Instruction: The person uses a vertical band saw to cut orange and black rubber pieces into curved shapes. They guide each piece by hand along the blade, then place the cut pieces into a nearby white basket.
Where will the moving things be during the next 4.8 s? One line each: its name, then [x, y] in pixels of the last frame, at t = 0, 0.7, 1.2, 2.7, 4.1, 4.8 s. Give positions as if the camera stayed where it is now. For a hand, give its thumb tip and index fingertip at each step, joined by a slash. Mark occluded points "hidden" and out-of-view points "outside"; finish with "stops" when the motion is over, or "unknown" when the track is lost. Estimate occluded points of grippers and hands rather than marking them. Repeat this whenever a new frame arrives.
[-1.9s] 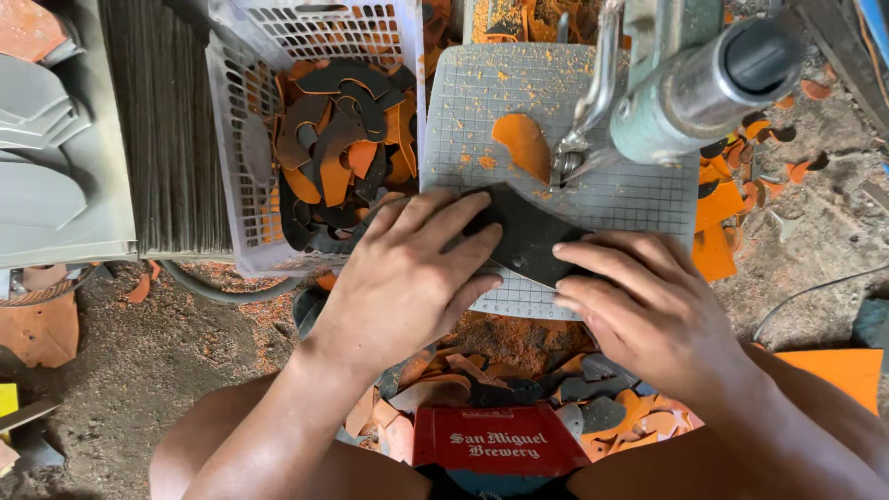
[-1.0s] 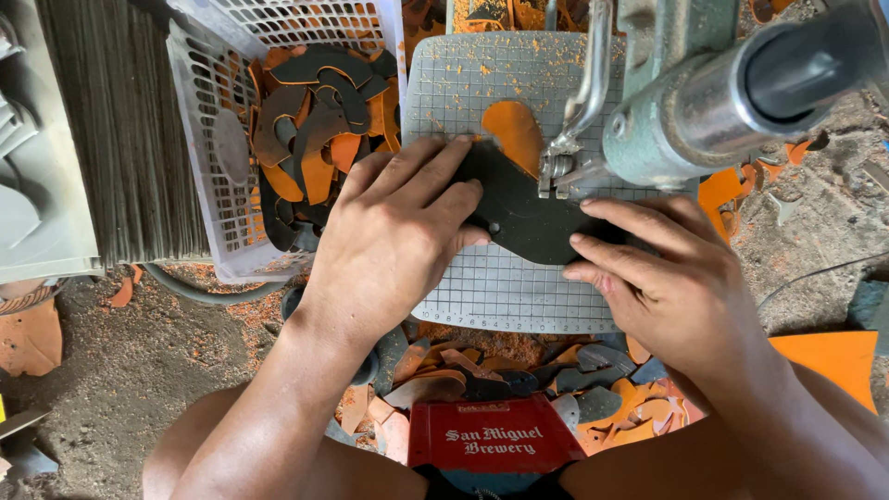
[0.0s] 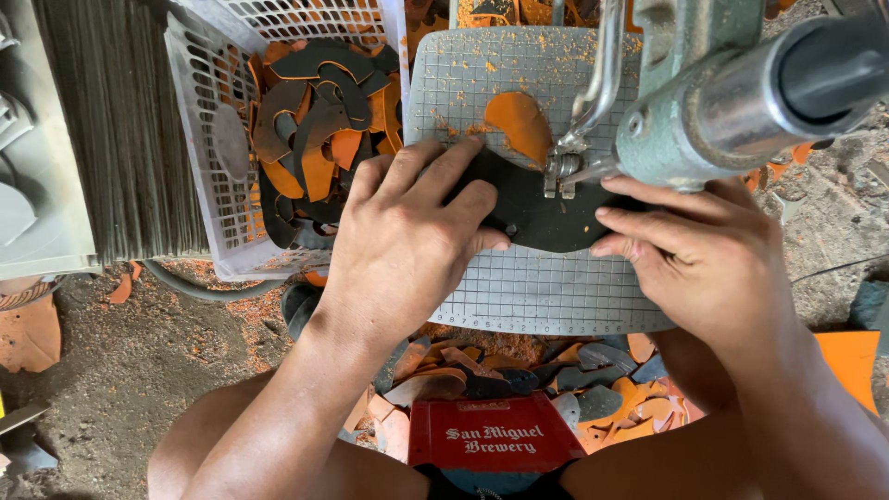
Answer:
curved black rubber piece: [545, 211] [554, 210] [565, 202] [557, 193] [560, 163] [565, 166]
left hand: [499, 247]/[481, 196] [531, 257]/[504, 224] [546, 252]/[530, 224] [517, 283]/[509, 233] [591, 270]/[547, 236] [609, 265]/[556, 220]
right hand: [621, 239]/[608, 217] [625, 200]/[637, 166] [627, 163]/[652, 141] [577, 240]/[602, 195] [602, 197]/[602, 159] [615, 193]/[614, 162]

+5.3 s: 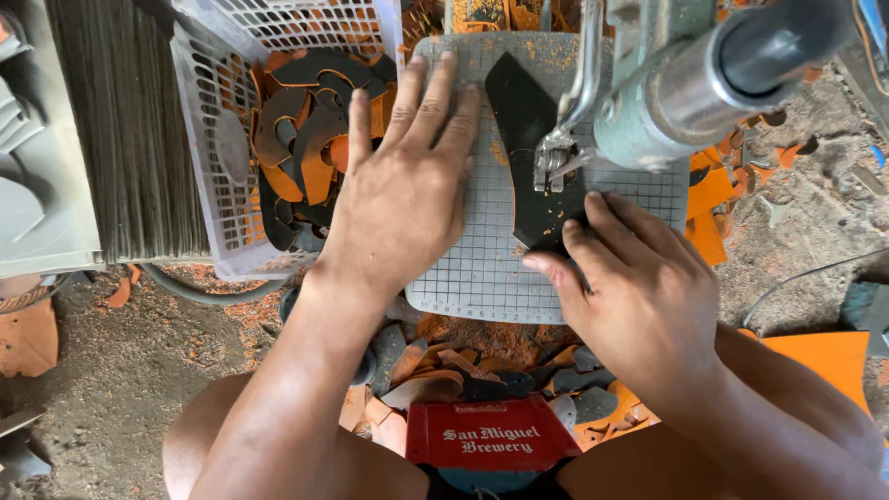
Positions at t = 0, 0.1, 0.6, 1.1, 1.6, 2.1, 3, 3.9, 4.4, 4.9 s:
curved black rubber piece: [535, 150] [533, 149] [528, 146] [525, 140] [521, 132] [514, 127] [504, 121] [493, 116] [483, 81] [316, 91]
small black rubber offcut: hidden hidden hidden hidden hidden hidden hidden [509, 143] [495, 157] [495, 157]
left hand: [452, 159]/[469, 93] [450, 175]/[482, 116] [500, 225]/[500, 160] [503, 224]/[500, 162] [500, 223]/[495, 161] [498, 219]/[497, 163] [484, 217]/[503, 167] [472, 217]/[502, 163] [457, 193]/[487, 141] [261, 124]/[185, 52]
right hand: [536, 263]/[574, 227] [539, 259]/[572, 224] [559, 246]/[577, 209] [567, 234]/[582, 198] [568, 222]/[581, 189] [573, 210]/[587, 187] [579, 194]/[587, 150] [580, 164]/[594, 145] [598, 123]/[592, 101] [623, 114]/[650, 53]

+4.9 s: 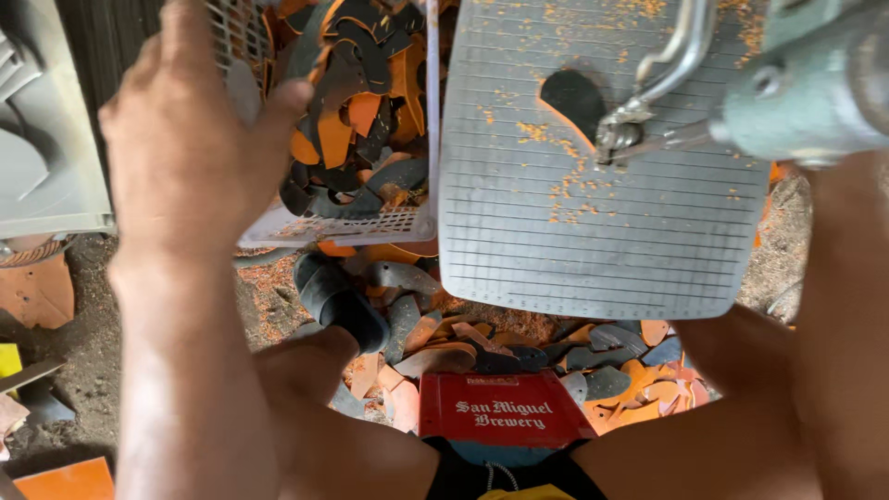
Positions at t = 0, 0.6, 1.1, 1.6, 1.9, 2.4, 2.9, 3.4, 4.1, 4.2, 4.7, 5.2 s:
curved black rubber piece: hidden hidden hidden [573, 256] [562, 236] [561, 214] [560, 213] [565, 206] [566, 209] [565, 209] [569, 200] [578, 196]
left hand: [295, 80]/outside [284, 166]/[238, 121] [332, 193]/[288, 149] [479, 268]/[478, 236] [504, 280]/[500, 225] [509, 228]/[495, 185] [514, 225]/[498, 186] [526, 237]/[500, 193] [544, 246]/[514, 207] [544, 246]/[514, 207] [556, 242]/[528, 217] [572, 237]/[544, 214]
right hand: [717, 83]/[764, 7] [431, 305]/[445, 290] [472, 313]/[476, 304] [620, 310]/[600, 294] [608, 295]/[602, 265] [617, 260]/[605, 238] [617, 248]/[602, 234] [639, 220]/[628, 194] [634, 195]/[656, 157] [636, 178]/[650, 158] [678, 149]/[692, 134] [689, 132]/[705, 124]

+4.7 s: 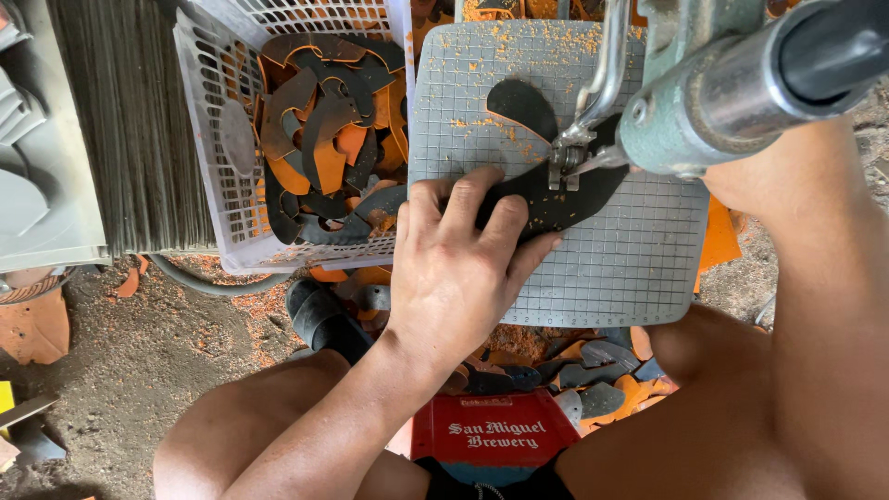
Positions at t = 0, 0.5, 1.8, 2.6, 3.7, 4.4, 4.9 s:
curved black rubber piece: [561, 194] [571, 190] [565, 169] [553, 155] [551, 148] [545, 143] [538, 138]
left hand: [548, 241]/[513, 212] [567, 235]/[532, 209] [555, 279]/[534, 238] [585, 268]/[560, 232] [461, 151]/[475, 82] [519, 233]/[521, 170] [508, 228]/[519, 168]
right hand: [680, 134]/[694, 115] [689, 115]/[708, 103] [590, 219]/[604, 185] [601, 195]/[600, 168] [554, 269]/[585, 235] [586, 248]/[595, 216] [594, 236]/[600, 205]

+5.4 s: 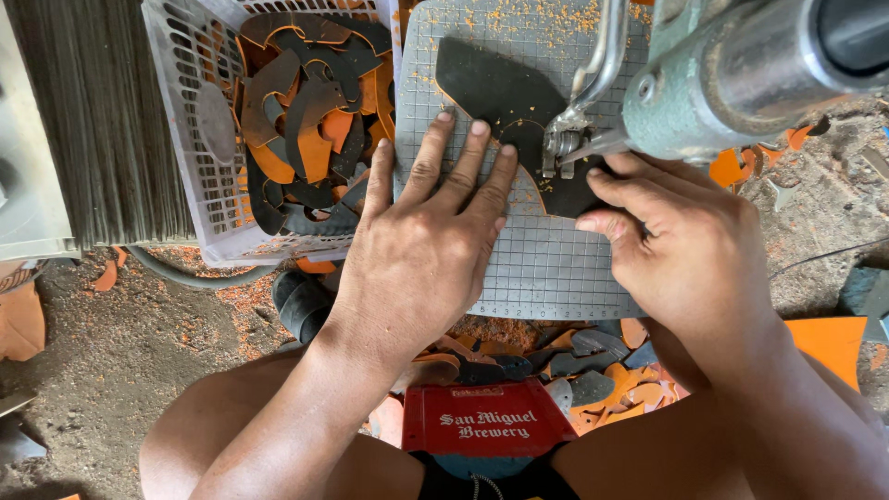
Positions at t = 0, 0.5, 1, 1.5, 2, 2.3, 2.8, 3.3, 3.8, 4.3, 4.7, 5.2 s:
curved black rubber piece: [524, 115] [518, 109] [509, 106] [501, 99] [495, 94] [492, 89] [491, 81] [279, 66] [264, 137] stops
small black rubber offcut: hidden hidden hidden hidden [513, 128] [513, 123] [512, 119] [492, 127] stops
left hand: [496, 215]/[508, 154] [497, 216]/[509, 156] [496, 214]/[507, 159] [495, 216]/[504, 158] [492, 215]/[501, 154] [490, 212]/[499, 152] [472, 199]/[487, 143] [267, 114]/[207, 16] [216, 234]/[174, 172] [271, 271]/[236, 198] [316, 298]/[280, 221] [328, 287]/[292, 218]
right hand: [590, 216]/[600, 179] [607, 201]/[601, 170] [594, 191]/[596, 156] [583, 178]/[606, 116] [588, 162]/[615, 112] [619, 144]/[615, 114] [611, 139]/[600, 103] [689, 73]/[713, 14] [405, 334]/[413, 312] [449, 301]/[440, 299] [495, 327]/[493, 322] [469, 270]/[484, 247]

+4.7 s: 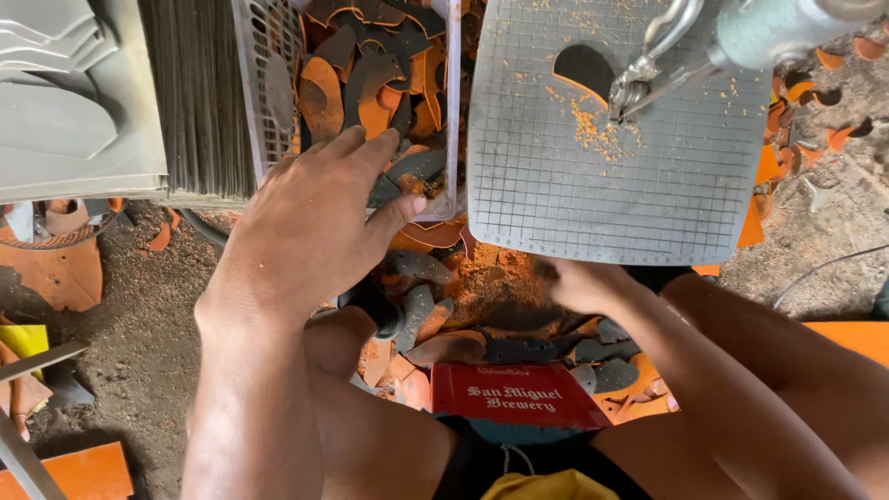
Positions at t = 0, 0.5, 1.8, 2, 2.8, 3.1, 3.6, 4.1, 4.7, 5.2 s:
curved dark brown rubber piece: hidden hidden [587, 151] [587, 148] [584, 145] [586, 142] [597, 144] [604, 144] [605, 140] [614, 133]
left hand: [419, 200]/[387, 132] [414, 208]/[381, 146] [543, 177]/[545, 108] [545, 170]/[543, 102] [545, 165]/[541, 97] [548, 166]/[540, 101] [560, 177]/[537, 123] [574, 185]/[547, 141] [589, 181]/[567, 149] [603, 174]/[583, 151]
right hand: [543, 285]/[540, 281] [518, 232]/[533, 211] [638, 216]/[629, 178] [637, 211]/[625, 176] [649, 193]/[630, 161] [652, 182]/[632, 159] [646, 163]/[662, 127] [659, 142]/[682, 110] [660, 117]/[697, 82] [679, 74]/[716, 35]

